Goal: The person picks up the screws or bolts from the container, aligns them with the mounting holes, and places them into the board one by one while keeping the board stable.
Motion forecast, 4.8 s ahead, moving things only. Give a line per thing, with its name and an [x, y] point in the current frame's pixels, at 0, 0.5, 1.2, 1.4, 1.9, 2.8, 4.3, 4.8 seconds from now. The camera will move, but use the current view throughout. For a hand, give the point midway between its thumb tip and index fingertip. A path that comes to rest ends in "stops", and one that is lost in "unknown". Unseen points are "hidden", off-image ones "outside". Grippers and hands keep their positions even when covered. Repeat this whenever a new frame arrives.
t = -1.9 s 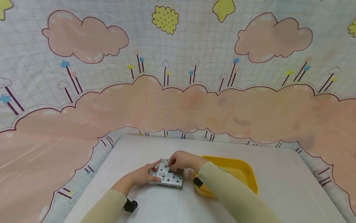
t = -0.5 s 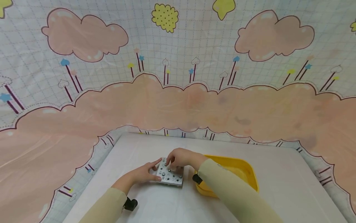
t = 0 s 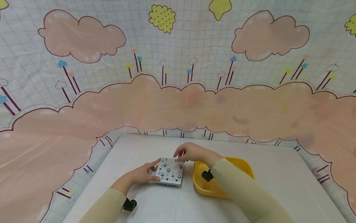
small silver bolt: hidden [215, 168] [215, 167] [216, 167] [216, 167] [214, 167] [200, 157] [181, 159]
right hand: [172, 159] [193, 161] [207, 165] [209, 166] [211, 170] [211, 170] [195, 159] [178, 160]

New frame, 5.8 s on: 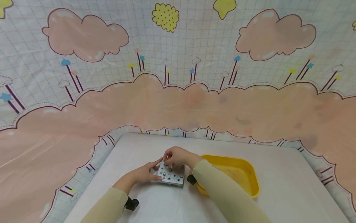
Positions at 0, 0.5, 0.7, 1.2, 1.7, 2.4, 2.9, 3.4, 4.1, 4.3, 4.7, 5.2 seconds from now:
right hand: [161, 163] [160, 166] [159, 167] [158, 166] [161, 159] [190, 156] [206, 161] [208, 167] [209, 169] [209, 169] [209, 170] [211, 171]

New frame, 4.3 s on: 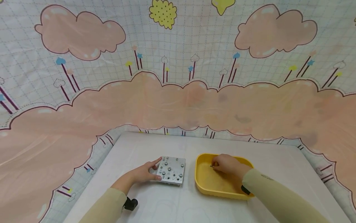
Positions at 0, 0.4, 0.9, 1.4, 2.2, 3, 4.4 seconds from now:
small metal screw: [212, 166] [213, 167] [213, 169] [210, 167] [200, 162] [180, 166] [173, 174]
right hand: [209, 168] [209, 169] [211, 170] [207, 167] [196, 161] [176, 166] [169, 175]

